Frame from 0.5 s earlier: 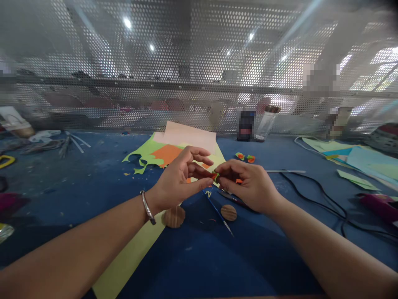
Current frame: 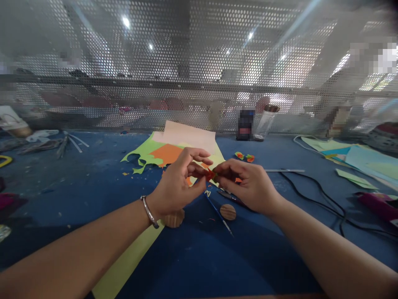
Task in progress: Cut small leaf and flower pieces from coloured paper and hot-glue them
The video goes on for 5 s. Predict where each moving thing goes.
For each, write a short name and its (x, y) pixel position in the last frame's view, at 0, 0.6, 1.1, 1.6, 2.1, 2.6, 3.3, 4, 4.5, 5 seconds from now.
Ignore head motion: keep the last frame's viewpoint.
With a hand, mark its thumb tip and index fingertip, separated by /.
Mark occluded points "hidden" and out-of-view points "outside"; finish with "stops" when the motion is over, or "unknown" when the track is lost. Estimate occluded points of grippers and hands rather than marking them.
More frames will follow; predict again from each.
small orange and green paper flower: (211, 175) (212, 176) (212, 175) (212, 178) (212, 177) (211, 180) (210, 182) (203, 175) (195, 164) (190, 160)
blue hot glue gun: hidden hidden hidden hidden hidden hidden (228, 186) (228, 186) (237, 173) (243, 154)
left hand: (209, 180)/(208, 158) (207, 179)/(215, 177) (208, 182)/(210, 180) (211, 181)/(210, 178) (208, 180)/(210, 181) (207, 184)/(208, 186) (204, 187)/(205, 189) (198, 177)/(199, 178) (193, 168)/(190, 167) (190, 162)/(185, 162)
right hand: (220, 180)/(214, 177) (220, 177)/(215, 174) (219, 180)/(213, 178) (219, 180)/(213, 179) (218, 181)/(214, 181) (216, 185)/(213, 186) (213, 186)/(209, 187) (234, 171)/(236, 174) (242, 180)/(247, 182) (250, 156)/(252, 156)

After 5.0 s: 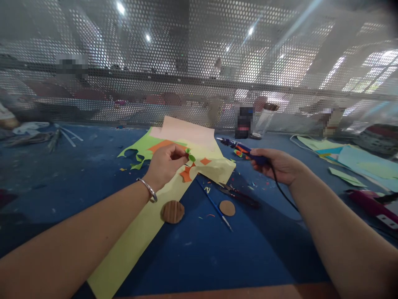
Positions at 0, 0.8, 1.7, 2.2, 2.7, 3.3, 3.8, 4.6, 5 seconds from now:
small orange and green paper flower: (190, 156) (193, 155) (199, 159) (198, 160) (199, 161) (199, 161) (199, 160) (196, 156) (198, 156)
blue hot glue gun: (244, 151) (264, 134) (241, 154) (240, 157) (239, 157) (239, 157) (239, 158) (233, 176) (227, 173)
left hand: (191, 159)/(185, 158) (195, 160)/(189, 158) (203, 164)/(195, 162) (202, 164)/(195, 164) (204, 165)/(196, 165) (204, 166)/(196, 165) (202, 164)/(195, 164) (198, 161)/(194, 159) (197, 162)/(195, 160)
right hand: (250, 154)/(252, 154) (263, 141)/(259, 139) (237, 172)/(237, 173) (235, 176)/(237, 174) (236, 176)/(239, 178) (236, 175)/(245, 181) (235, 176)/(238, 176) (232, 171)/(246, 179) (207, 189)/(209, 189)

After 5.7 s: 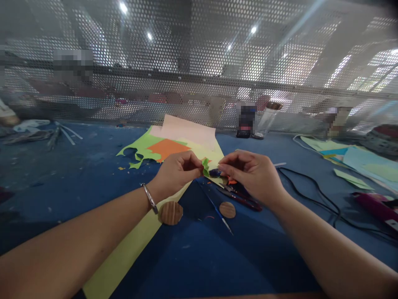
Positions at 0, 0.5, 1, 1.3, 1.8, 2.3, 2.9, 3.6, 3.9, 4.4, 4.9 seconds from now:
small orange and green paper flower: (205, 167) (211, 173) (211, 170) (211, 170) (210, 171) (210, 173) (207, 163) (212, 164) (238, 149) (250, 162) (250, 162)
left hand: (207, 172)/(200, 169) (213, 181)/(207, 174) (216, 176)/(205, 171) (217, 178)/(206, 172) (215, 177)/(207, 173) (212, 179)/(206, 176) (206, 169)/(206, 168) (208, 172)/(211, 167) (204, 169)/(209, 164) (191, 162)/(196, 161) (186, 172)/(187, 168)
right hand: (219, 168)/(219, 168) (216, 169)/(216, 167) (215, 170)/(216, 168) (216, 171)/(216, 169) (216, 172)/(215, 171) (215, 174)/(213, 173) (217, 168)/(217, 166) (218, 171)/(218, 175) (240, 155)/(241, 158) (255, 150)/(255, 155) (233, 177)/(240, 178)

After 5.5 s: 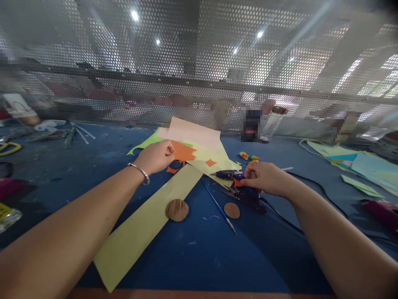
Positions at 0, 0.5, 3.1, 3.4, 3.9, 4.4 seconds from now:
orange paper sheet: (179, 152) (181, 151) (167, 148) (172, 145) (210, 153) (212, 146)
long yellow-green paper strip: (150, 218) (150, 216) (165, 209) stops
left hand: (173, 157)/(173, 154) (175, 158)/(177, 153) (194, 160)/(192, 154) (185, 156)/(188, 154) (213, 153)/(217, 152) (213, 170)/(216, 171)

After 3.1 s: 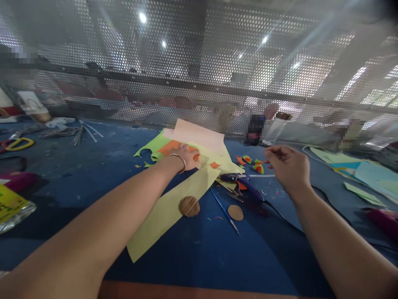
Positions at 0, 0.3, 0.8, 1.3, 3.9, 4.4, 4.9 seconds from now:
orange paper sheet: (175, 149) (178, 146) (217, 156) (217, 149) (209, 150) (209, 149) (207, 142)
larger brown cardboard disc: (189, 206) (189, 206) (189, 206) (189, 206) (213, 178) (213, 176) (215, 170)
long yellow-green paper strip: (170, 208) (155, 220) stops
left hand: (199, 162)/(197, 156) (190, 157)/(193, 155) (220, 155)/(223, 155) (219, 171)/(221, 173) (212, 162)/(202, 165) (219, 176)/(201, 176) (218, 174)/(189, 169)

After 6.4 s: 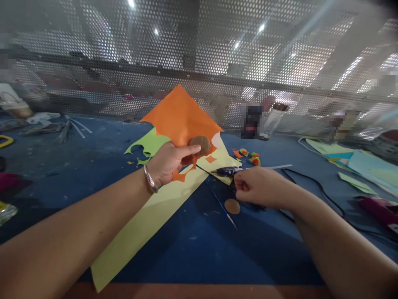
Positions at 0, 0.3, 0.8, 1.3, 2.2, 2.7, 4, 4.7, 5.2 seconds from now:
orange paper sheet: (181, 121) (190, 125) (192, 125) (183, 128) (188, 130) (188, 124) (192, 119) (197, 121) (196, 120)
larger brown cardboard disc: (200, 146) (209, 151) (216, 153) (208, 146) (214, 151) (213, 153) (209, 153) stops
dark red-handled scissors: (233, 186) (229, 176) (220, 181) (234, 163) (231, 161) stops
left hand: (202, 147)/(199, 151) (214, 153)/(211, 153) (222, 153)/(219, 156) (215, 147)/(211, 150) (219, 151)/(220, 151) (219, 153)/(218, 155) (217, 153)/(211, 160) (218, 158)/(205, 165) (216, 156)/(201, 168)
right hand: (242, 192)/(245, 193) (233, 170)/(236, 175) (219, 165)/(216, 164) (233, 150)/(226, 161) (231, 148)/(234, 168) (232, 151)/(233, 168) (230, 151)/(228, 169) stops

